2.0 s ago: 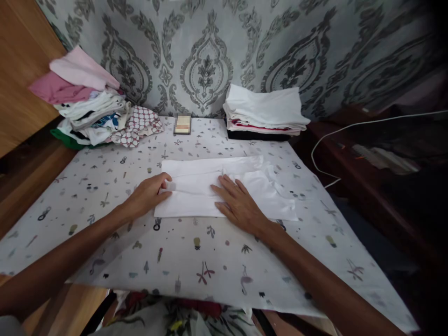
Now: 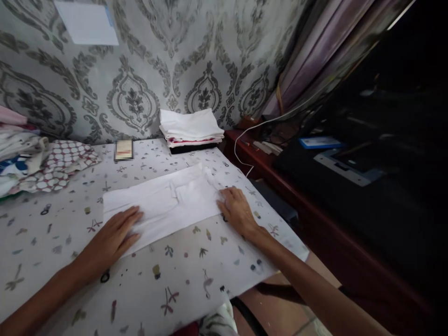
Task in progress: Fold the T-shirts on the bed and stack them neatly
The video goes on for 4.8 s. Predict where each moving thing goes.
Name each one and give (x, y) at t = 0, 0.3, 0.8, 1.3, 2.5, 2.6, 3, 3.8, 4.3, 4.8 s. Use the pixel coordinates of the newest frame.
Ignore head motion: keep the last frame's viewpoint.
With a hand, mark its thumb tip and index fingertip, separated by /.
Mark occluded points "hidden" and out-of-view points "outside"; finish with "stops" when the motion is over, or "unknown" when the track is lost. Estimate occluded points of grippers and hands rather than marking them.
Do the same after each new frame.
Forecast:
left hand: (136, 235)/(143, 212) (134, 238)/(139, 214) (174, 211)/(170, 213) (176, 212)/(172, 216) (125, 229)/(124, 233) (123, 228)/(120, 233) (154, 253)/(157, 221) (135, 210)/(134, 187) (175, 175)/(179, 173) (165, 175)/(169, 174)
right hand: (219, 201)/(217, 194) (225, 202)/(222, 194) (225, 202)/(229, 205) (228, 205)/(232, 209) (174, 209)/(173, 214) (174, 209)/(173, 214) (168, 223)/(161, 205) (221, 190)/(221, 184) (216, 192)/(219, 188) (204, 180)/(201, 175)

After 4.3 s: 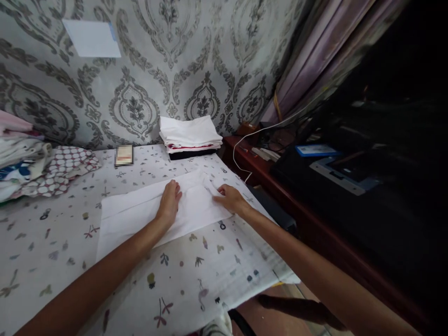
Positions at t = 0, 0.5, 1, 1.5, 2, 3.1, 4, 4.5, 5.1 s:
white T-shirt: (167, 209) (166, 211) (146, 215) (141, 219) (135, 219) (134, 222) (131, 227) (129, 228) (143, 205)
left hand: (172, 181)/(177, 179) (162, 181)/(167, 180) (140, 176)/(159, 174) (136, 192)/(147, 192) (115, 203)/(117, 195) (153, 180)/(153, 183) (161, 200)/(167, 188) (138, 198)/(140, 195) (132, 189)/(136, 190)
right hand: (213, 198)/(216, 194) (200, 186)/(198, 182) (152, 199)/(148, 189) (125, 215)/(131, 200) (104, 227)/(118, 205) (126, 252)/(118, 238) (154, 235)/(149, 224) (167, 231)/(167, 231) (166, 208)/(166, 202)

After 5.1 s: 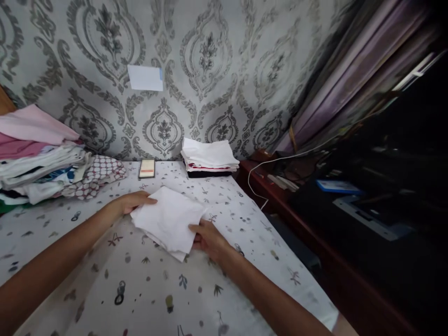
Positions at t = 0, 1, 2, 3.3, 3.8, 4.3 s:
white T-shirt: (168, 220) (211, 142) (209, 152) stops
light pink Mickey Mouse T-shirt: (36, 126) (36, 126) (36, 126) hidden (170, 265) (173, 259)
left hand: (159, 203)/(159, 204) (202, 146)/(199, 140) (114, 167)/(115, 164) unknown
right hand: (188, 226)/(187, 220) (226, 141)/(226, 139) (195, 152)/(193, 154) (156, 204)/(155, 195) unknown

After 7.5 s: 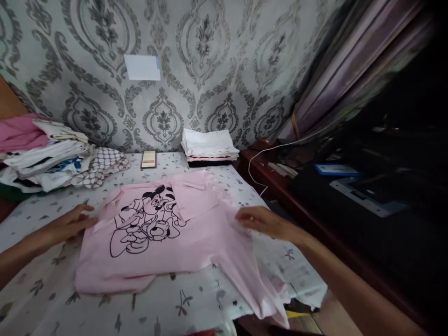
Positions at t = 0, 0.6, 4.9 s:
light pink Mickey Mouse T-shirt: (178, 229) (175, 228) (167, 234)
right hand: (238, 222)/(235, 224) (232, 197)/(236, 203) (275, 289)/(287, 307)

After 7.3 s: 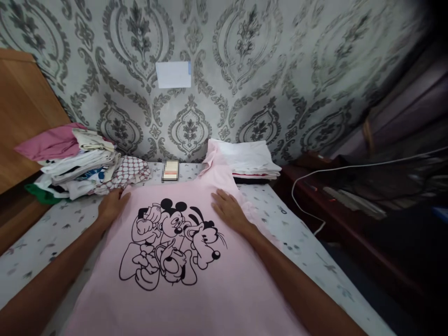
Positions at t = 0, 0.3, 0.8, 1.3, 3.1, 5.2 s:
light pink Mickey Mouse T-shirt: (183, 257) (183, 255) (185, 249) (187, 252) (184, 269) (188, 272)
left hand: (128, 193)/(125, 196) (127, 192)/(126, 190) (133, 186)/(136, 181) (134, 184)/(133, 189) (117, 218)/(121, 217) (119, 211)/(117, 207)
right hand: (213, 204)/(211, 195) (229, 174)/(224, 170) (209, 155)/(207, 149) (208, 149)/(210, 147) (236, 188)/(236, 189) (239, 194)/(243, 195)

